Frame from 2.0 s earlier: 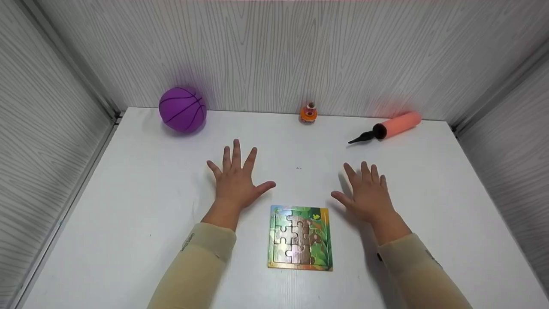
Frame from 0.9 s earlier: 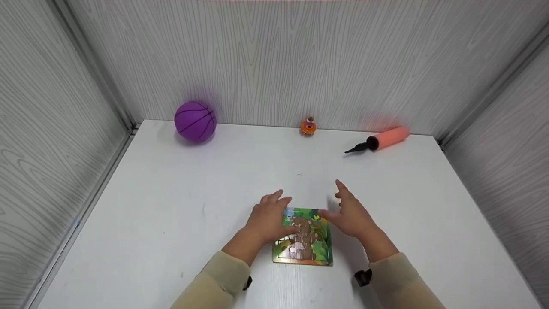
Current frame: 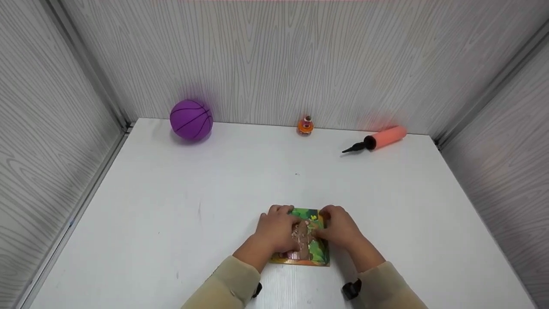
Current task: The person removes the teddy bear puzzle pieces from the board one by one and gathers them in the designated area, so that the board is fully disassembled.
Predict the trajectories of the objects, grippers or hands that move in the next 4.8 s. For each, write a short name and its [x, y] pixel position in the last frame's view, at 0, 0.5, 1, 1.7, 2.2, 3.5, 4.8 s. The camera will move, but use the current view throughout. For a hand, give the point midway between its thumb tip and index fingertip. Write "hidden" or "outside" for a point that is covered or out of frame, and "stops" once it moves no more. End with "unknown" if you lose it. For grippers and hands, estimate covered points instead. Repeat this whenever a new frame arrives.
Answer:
green corner puzzle piece with yellow flower: [313, 220] [313, 220] [314, 220] [316, 219] [318, 216] [339, 198] [338, 198]
right hand: [313, 219] [313, 219] [314, 219] [315, 216] [319, 213] [339, 194] [344, 192]

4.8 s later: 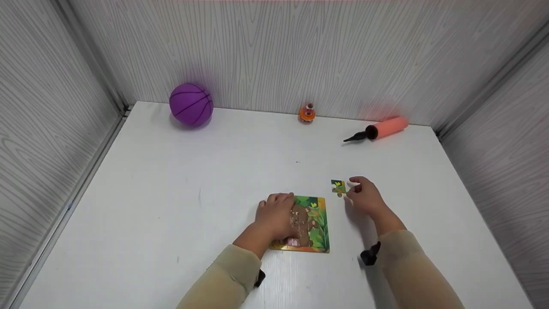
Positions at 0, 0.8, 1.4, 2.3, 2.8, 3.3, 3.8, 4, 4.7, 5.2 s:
green and brown puzzle piece with bear's head top: [300, 206] [300, 206] [300, 206] [301, 204] [309, 201] [345, 183] [361, 180] [362, 183] stops
right hand: [344, 181] [306, 203] [305, 205] [302, 202] [314, 199] [348, 180] [362, 177] [364, 179] stops

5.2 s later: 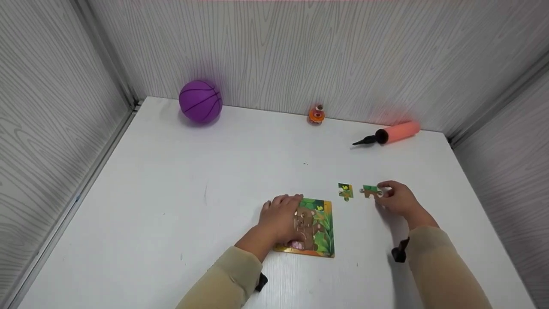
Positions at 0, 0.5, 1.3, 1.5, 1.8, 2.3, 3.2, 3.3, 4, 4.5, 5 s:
blue sky and green corner puzzle piece: hidden hidden hidden hidden [289, 208] [289, 208] [290, 207] [290, 208] [291, 206] [315, 200] [368, 185]
left hand: [301, 211] [301, 211] [298, 207] [297, 206] [286, 206] stops
right hand: [373, 187] [375, 186] [300, 198] [294, 200] [292, 204] [291, 204] [292, 204] [292, 204] [294, 201] [317, 195] [370, 183]

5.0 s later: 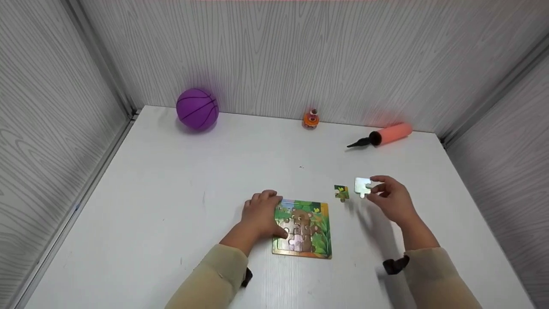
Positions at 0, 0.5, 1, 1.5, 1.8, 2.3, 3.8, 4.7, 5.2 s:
blue sky and green corner puzzle piece: [363, 185] [392, 186] [398, 194] stops
left hand: [283, 211] [283, 211] [282, 211] [282, 211] [282, 211] [282, 211] [283, 210] [297, 225] [299, 229]
right hand: [365, 183] [393, 181] [403, 191] [401, 190] [401, 190] [400, 189] [318, 224] stops

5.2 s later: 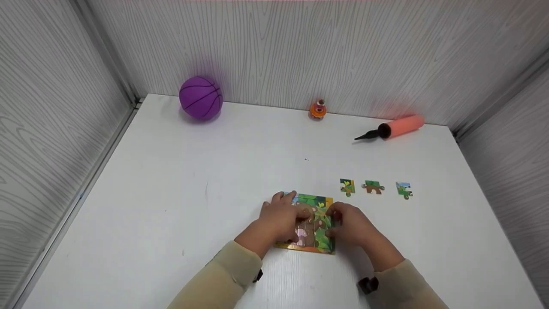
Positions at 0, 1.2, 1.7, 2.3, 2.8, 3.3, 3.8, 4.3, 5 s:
edge puzzle piece with bear paw and leaves: [322, 221] [349, 207] [408, 193] [429, 195] [430, 192] stops
right hand: [322, 220] [354, 204] [408, 190] [432, 193] [432, 190] [432, 188] [425, 188] [343, 200] [305, 219]

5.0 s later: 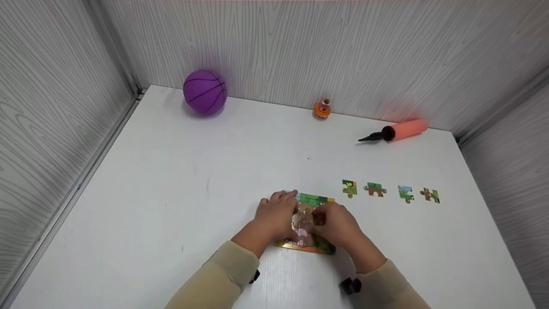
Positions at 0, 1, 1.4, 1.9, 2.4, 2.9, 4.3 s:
brown bear puzzle piece: [305, 221] [307, 218] [307, 218] [341, 211] [351, 216] [352, 217] hidden
right hand: [306, 219] [310, 218] [311, 216] [342, 209] [353, 213] [353, 214] [322, 208]

